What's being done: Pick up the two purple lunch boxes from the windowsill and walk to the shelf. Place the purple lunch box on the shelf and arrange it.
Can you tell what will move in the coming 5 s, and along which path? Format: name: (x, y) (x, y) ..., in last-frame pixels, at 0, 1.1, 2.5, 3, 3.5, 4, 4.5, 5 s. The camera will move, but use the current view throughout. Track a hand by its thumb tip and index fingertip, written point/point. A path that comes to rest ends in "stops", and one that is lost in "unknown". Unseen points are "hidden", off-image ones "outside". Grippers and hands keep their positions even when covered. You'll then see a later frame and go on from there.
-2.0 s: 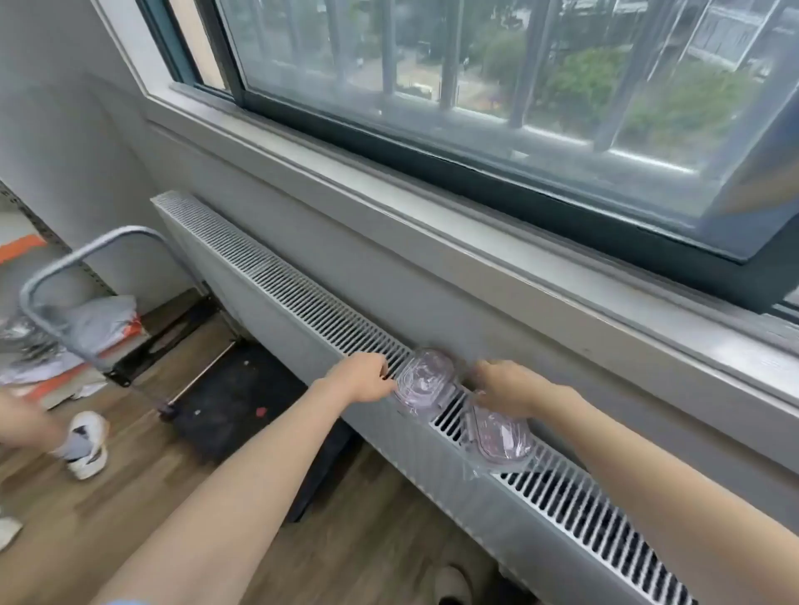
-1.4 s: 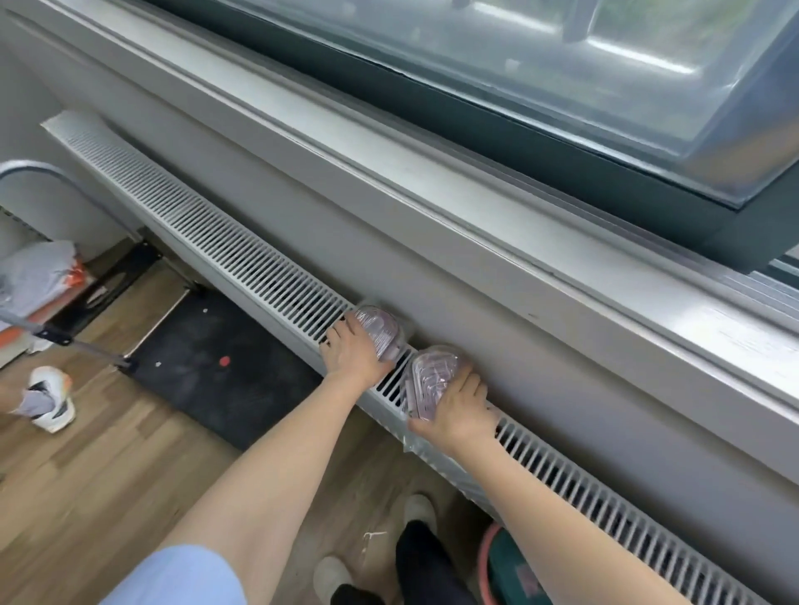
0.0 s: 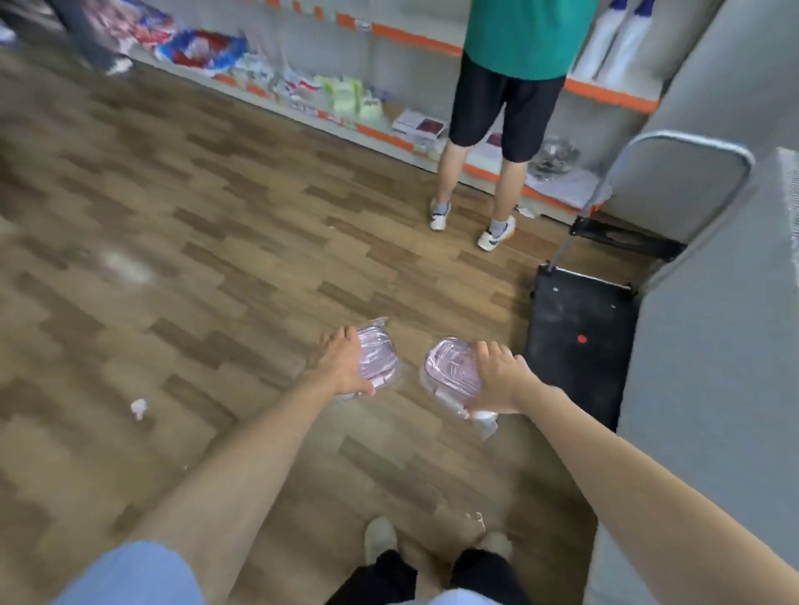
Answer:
purple lunch box: (373, 355) (135, 162) outside outside outside outside outside outside
purple lunch box: (454, 372) (209, 151) outside outside outside outside outside outside
left hand: (376, 394)/(350, 339) (157, 194)/(123, 168) (130, 24)/(111, 5) outside outside outside outside outside
right hand: (463, 407)/(473, 352) (227, 173)/(224, 138) (173, 14)/outside outside outside outside outside outside

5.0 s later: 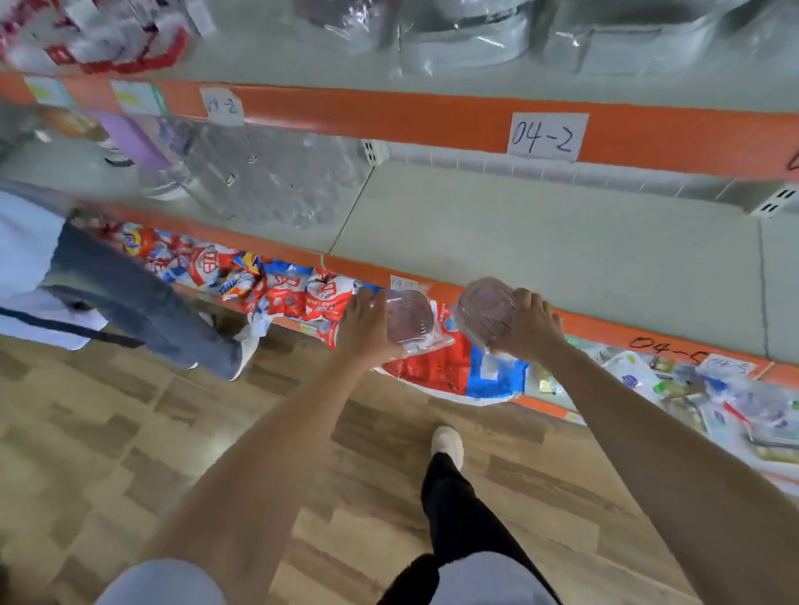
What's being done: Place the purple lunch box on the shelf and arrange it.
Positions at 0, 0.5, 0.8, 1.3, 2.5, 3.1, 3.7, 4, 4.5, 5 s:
purple lunch box: (407, 318) (401, 237) (409, 206) (403, 192) (396, 194) stops
purple lunch box: (487, 312) (448, 240) (453, 208) (453, 197) stops
purple lunch box: (343, 19) (343, 19) (343, 19) (343, 19) (343, 19) (343, 19) (343, 19) (343, 19) (361, 25) (342, 20)
left hand: (406, 349)/(381, 287) (400, 262)/(390, 222) (407, 225)/(403, 197) (398, 218)/(397, 192) (285, 240)/(301, 228) (205, 110)/(220, 96) (290, 8)/outside (332, 30)/outside (372, 62)/outside (351, 75)/outside
right hand: (487, 340)/(515, 298) (456, 266)/(480, 226) (466, 229)/(484, 196) (466, 226)/(470, 199) (349, 272)/(364, 243) (326, 126)/(349, 72) outside outside outside (426, 35)/outside

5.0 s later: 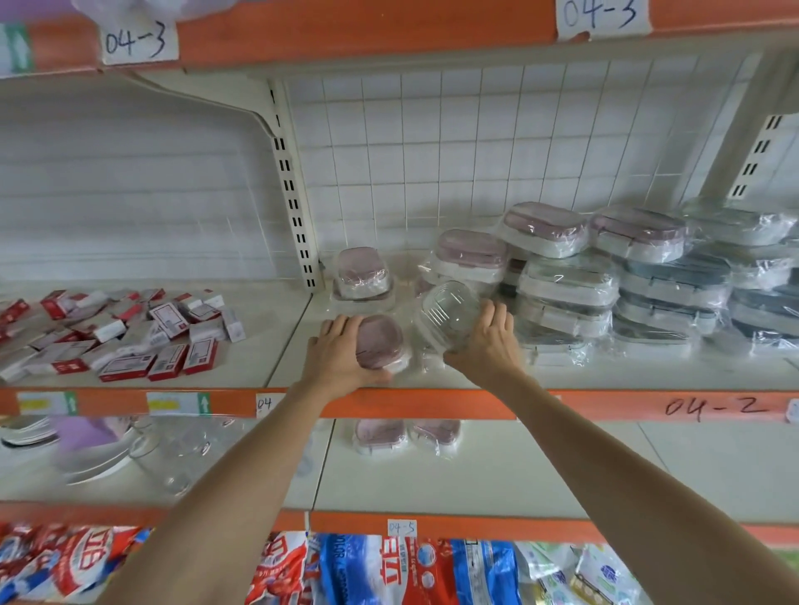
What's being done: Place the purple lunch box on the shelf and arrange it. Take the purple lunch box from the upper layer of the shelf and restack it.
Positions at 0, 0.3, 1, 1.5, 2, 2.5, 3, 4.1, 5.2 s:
purple lunch box: (380, 343) (378, 358) (382, 543) (379, 510) (384, 472) (374, 472) stops
green lunch box: (449, 316) (458, 336) (455, 512) (443, 512) (439, 469) stops
left hand: (392, 377)/(368, 315) (386, 399)/(358, 328) (379, 586)/(375, 503) (380, 539)/(367, 487) (385, 496)/(373, 451) (377, 507)/(378, 493) (381, 546)/(364, 542) (430, 307)/(417, 309) (478, 281)/(473, 224)
right hand: (444, 353)/(482, 302) (448, 382)/(489, 326) (459, 565)/(480, 499) (447, 542)/(461, 495) (443, 500)/(454, 456) (441, 515)/(446, 479) (447, 563)/(447, 522) (502, 293)/(509, 262) (521, 240)/(555, 206)

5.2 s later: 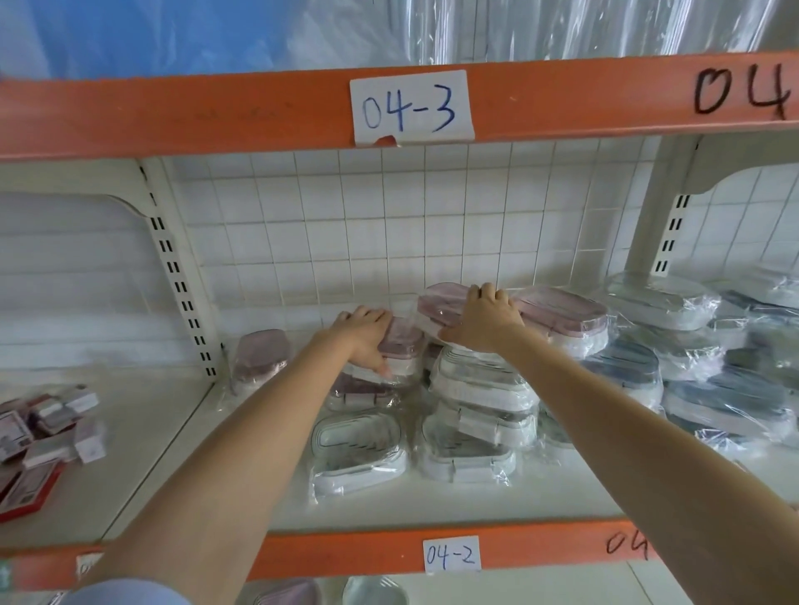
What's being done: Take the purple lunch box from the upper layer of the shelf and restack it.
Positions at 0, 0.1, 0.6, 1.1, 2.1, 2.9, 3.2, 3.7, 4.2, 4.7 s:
purple lunch box: (392, 342) (393, 343) (372, 364) (305, 571) outside (311, 538) (295, 559) stops
purple lunch box: (449, 309) (448, 310) (422, 320) (370, 532) outside (362, 540) (367, 556) stops
left hand: (392, 373)/(389, 305) (396, 375)/(387, 309) (382, 400)/(349, 333) outside/(278, 503) outside/(285, 578) (317, 558)/(296, 506) (308, 582)/(298, 539) outside outside (336, 563)/(300, 546)
right hand: (435, 327)/(472, 286) (436, 327)/(471, 286) (410, 350)/(451, 283) (368, 553)/(418, 445) outside/(410, 572) (364, 539)/(378, 492) (363, 561)/(372, 520) outside outside (471, 555)/(483, 469)

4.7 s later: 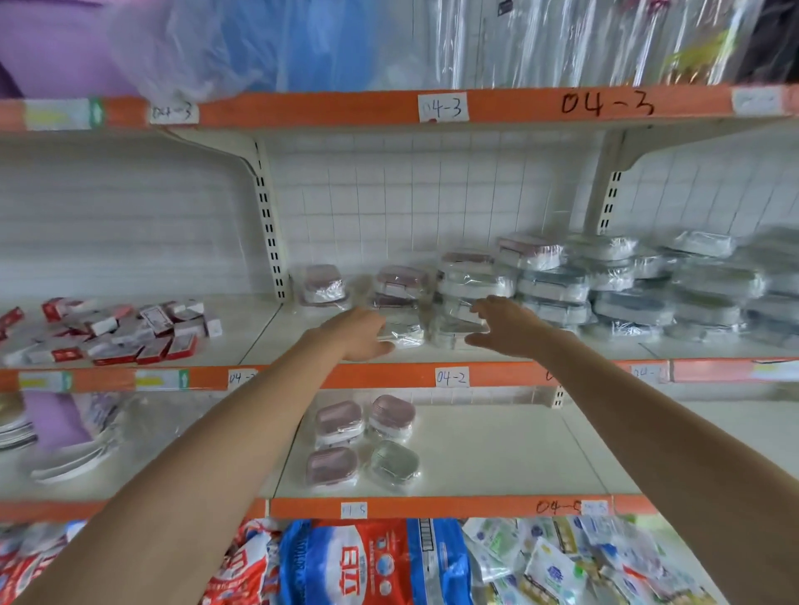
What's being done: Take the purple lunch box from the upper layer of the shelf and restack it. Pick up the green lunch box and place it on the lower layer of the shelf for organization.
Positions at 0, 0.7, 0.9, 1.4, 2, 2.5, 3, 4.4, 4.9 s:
green lunch box: (402, 329) (401, 330) (399, 331) (399, 330) (369, 360) (335, 499) (341, 476) (339, 451) (339, 451)
green lunch box: (476, 283) (476, 283) (470, 285) (468, 283) (445, 323) (414, 487) (407, 470) (394, 450) (394, 450)
left hand: (392, 343)/(372, 339) (405, 343)/(383, 301) (404, 340)/(384, 303) (403, 345)/(382, 303) (376, 382)/(352, 333) (339, 525)/(314, 463) (348, 493)/(323, 458) (354, 489)/(347, 468) (358, 486)/(352, 479)
right hand: (463, 335)/(471, 305) (459, 294)/(478, 263) (461, 296)/(479, 270) (461, 293)/(479, 265) (437, 352)/(455, 304) (407, 510)/(426, 458) (396, 484)/(423, 461) (392, 490)/(394, 457) (415, 507)/(421, 471)

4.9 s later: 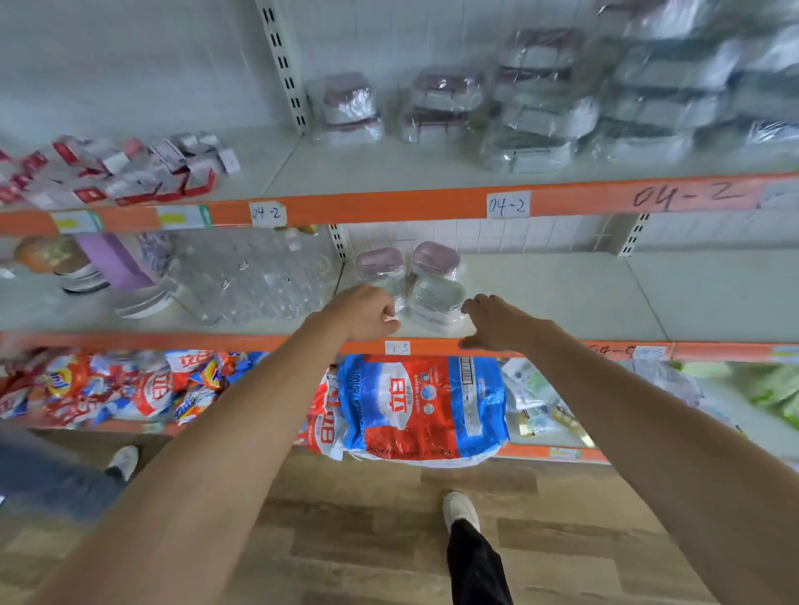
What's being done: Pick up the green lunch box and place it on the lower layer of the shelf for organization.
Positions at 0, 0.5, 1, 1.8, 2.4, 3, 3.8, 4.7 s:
green lunch box: (529, 151) (529, 151) (529, 151) (516, 156) (459, 144) (457, 169) (489, 328) (503, 282)
green lunch box: (549, 115) (549, 115) (549, 115) (535, 105) (576, 124) (558, 170) (561, 323) (552, 282)
left hand: (397, 322)/(390, 316) (445, 228)/(430, 219) (471, 105)/(444, 111) (525, 168)/(489, 120) (490, 156)/(426, 134) (462, 212)/(424, 141) (497, 351)/(468, 318) (501, 299)/(490, 268)
right hand: (457, 343)/(465, 310) (562, 232)/(574, 176) (550, 87)/(568, 49) (509, 134)/(558, 90) (559, 157)/(600, 92) (547, 208)/(588, 145) (551, 346)/(581, 309) (544, 292)/(569, 267)

